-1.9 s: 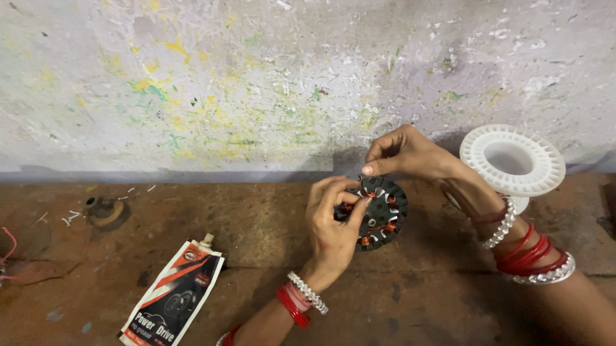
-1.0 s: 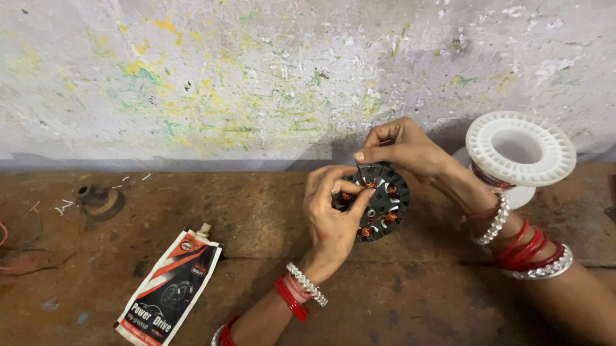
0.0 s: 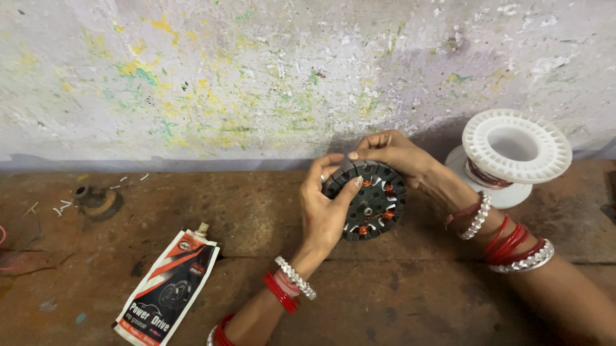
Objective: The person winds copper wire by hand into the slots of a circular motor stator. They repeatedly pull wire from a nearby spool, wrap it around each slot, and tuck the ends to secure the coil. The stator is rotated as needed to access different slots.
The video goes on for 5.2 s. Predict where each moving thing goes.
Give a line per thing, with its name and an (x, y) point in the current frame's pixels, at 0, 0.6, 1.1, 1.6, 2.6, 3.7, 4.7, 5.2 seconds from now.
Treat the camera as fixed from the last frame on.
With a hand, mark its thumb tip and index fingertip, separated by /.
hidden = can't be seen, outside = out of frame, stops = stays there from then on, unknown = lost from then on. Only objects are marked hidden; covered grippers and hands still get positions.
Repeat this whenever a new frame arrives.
thin copper wire strand: (351, 161) (358, 162) (361, 160) (365, 157) (378, 164) (390, 169) stops
left hand: (358, 181)/(343, 158) (360, 183)/(350, 157) (358, 183)/(354, 169) (359, 179)/(357, 167) (358, 181)/(358, 172) (363, 182)/(362, 178) (364, 183)/(365, 177) (364, 183)/(363, 171)
right hand: (354, 157)/(357, 160) (361, 169)/(358, 168) (360, 171)/(367, 174) (362, 169)/(362, 170) (374, 195)/(375, 180) (395, 175)/(384, 175) (395, 164)/(400, 160) (395, 166)/(399, 166)

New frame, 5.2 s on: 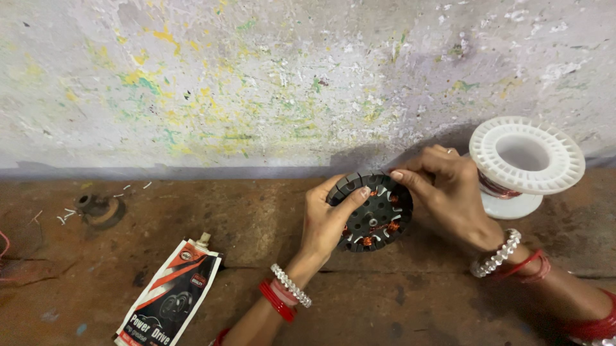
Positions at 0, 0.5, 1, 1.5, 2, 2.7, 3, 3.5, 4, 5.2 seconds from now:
thin copper wire strand: (390, 176) (392, 195) (404, 206) (378, 195) (378, 206) (377, 211) (390, 209) (372, 163) (353, 166) (365, 169)
left hand: (366, 193)/(365, 180) (367, 193)/(364, 191) (368, 193)/(365, 188) (367, 192)/(363, 189) (366, 194)/(364, 187) (365, 212)/(374, 199) (391, 219)/(376, 205) (370, 202)/(360, 204) (371, 202)/(361, 202) (365, 196)/(358, 176)
right hand: (397, 176)/(402, 176) (398, 196)/(423, 205) (407, 205)/(424, 212) (387, 199)/(393, 191) (390, 206)/(387, 205) (390, 212)/(386, 206) (406, 213)/(397, 203) (378, 157)/(378, 154) (359, 162)/(362, 159) (365, 181)/(380, 186)

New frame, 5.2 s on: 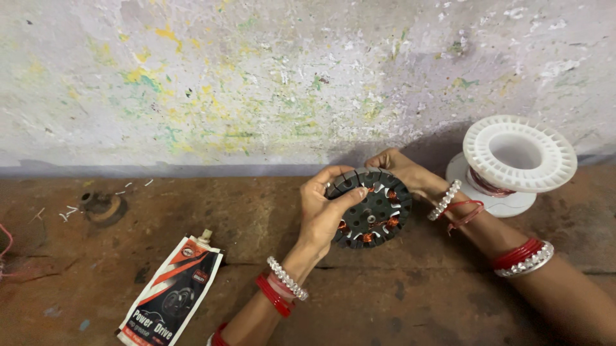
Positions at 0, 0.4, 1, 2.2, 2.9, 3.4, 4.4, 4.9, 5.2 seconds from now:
white spool of copper wire: (512, 165) (512, 165) (512, 165) (512, 165) (512, 165) (512, 165) (504, 184) (519, 177) (528, 155)
thin copper wire strand: (365, 166) (374, 163) (391, 163) (393, 198) (391, 216) (392, 188) hidden hidden hidden
left hand: (365, 192)/(357, 173) (365, 187)/(363, 175) (365, 185)/(364, 178) (363, 188)/(354, 174) (362, 187)/(355, 175) (380, 216)/(382, 204) (381, 207)/(373, 205) (380, 205)/(373, 204) (377, 203)/(369, 203)
right hand: (364, 177)/(380, 183) (374, 175)/(378, 176) (394, 163)/(398, 159) (406, 199)/(389, 194) (395, 218)/(384, 214) (402, 184)/(394, 178) (455, 168)/(486, 129) (479, 169)/(496, 134) (438, 161)/(434, 141)

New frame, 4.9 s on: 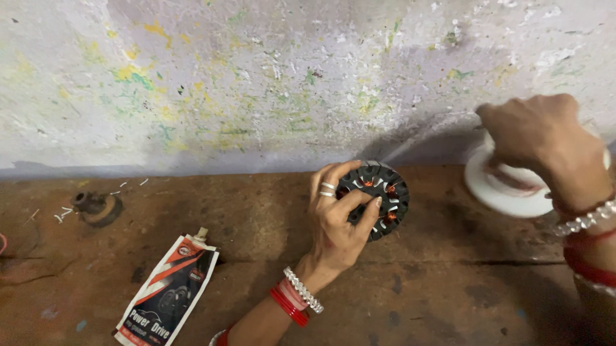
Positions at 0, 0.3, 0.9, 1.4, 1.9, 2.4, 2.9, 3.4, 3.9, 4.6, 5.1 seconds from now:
white spool of copper wire: (520, 168) (525, 152) stops
thin copper wire strand: hidden hidden (359, 156) (355, 162) (361, 159) (366, 159) (374, 155) (387, 158) (388, 188) (385, 212) (381, 214)
left hand: (378, 200)/(371, 199) (375, 198)/(367, 198) (364, 192)/(358, 191) (361, 190)/(347, 178) (361, 186)/(352, 165) (361, 187)/(355, 167) (361, 182)/(359, 169) (357, 180)/(358, 172) (357, 181)/(355, 173) (355, 180)/(351, 172) (353, 183)/(341, 161)
right hand: (478, 161)/(496, 125) (437, 154)/(433, 133) (364, 151)/(364, 149) (359, 159)/(363, 159) (362, 167)/(362, 168) (363, 170)/(370, 174) (371, 167)/(373, 168) (393, 155)/(397, 152) (399, 186)/(390, 180) (392, 212)/(382, 207) (388, 215)/(376, 208)

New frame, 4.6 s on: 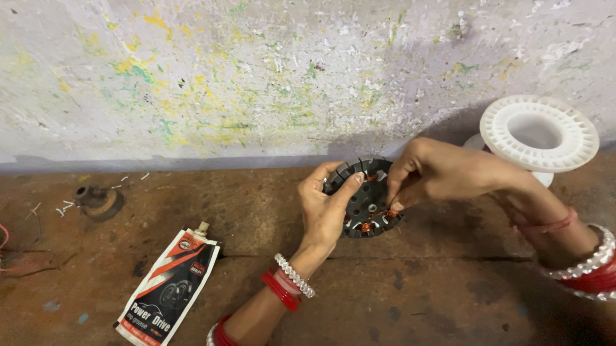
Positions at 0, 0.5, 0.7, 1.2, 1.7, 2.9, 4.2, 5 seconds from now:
thin copper wire strand: (389, 209) (385, 210) (382, 209) (380, 158) (357, 154) (371, 157) (376, 155) (376, 157)
left hand: (359, 177)/(355, 169) (357, 179)/(345, 157) (351, 191)/(372, 183) (370, 188)/(366, 183) (368, 186)/(361, 187) (369, 184)/(362, 165) (371, 174)/(368, 172) (372, 182)/(369, 173)
right hand: (396, 208)/(386, 203) (392, 212)/(380, 205) (391, 212)/(374, 205) (388, 152)/(387, 146) (359, 151)/(360, 148) (367, 162)/(378, 176) (368, 174)/(369, 177) (369, 180)/(367, 178)

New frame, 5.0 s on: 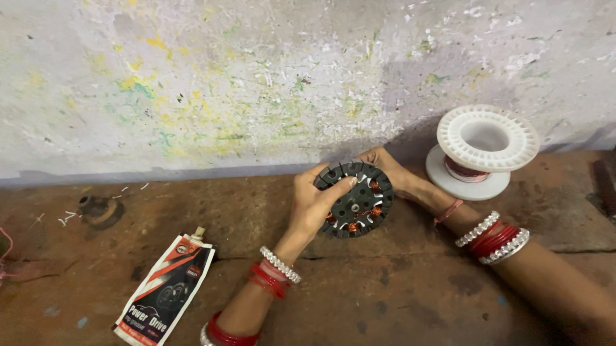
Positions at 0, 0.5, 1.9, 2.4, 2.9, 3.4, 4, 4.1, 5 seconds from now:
right hand: (351, 181)/(349, 179) (348, 183)/(352, 181) (349, 183)/(357, 183) (347, 182)/(360, 181) (348, 181)/(355, 183) (347, 181)/(359, 183) (347, 181)/(361, 182) stops

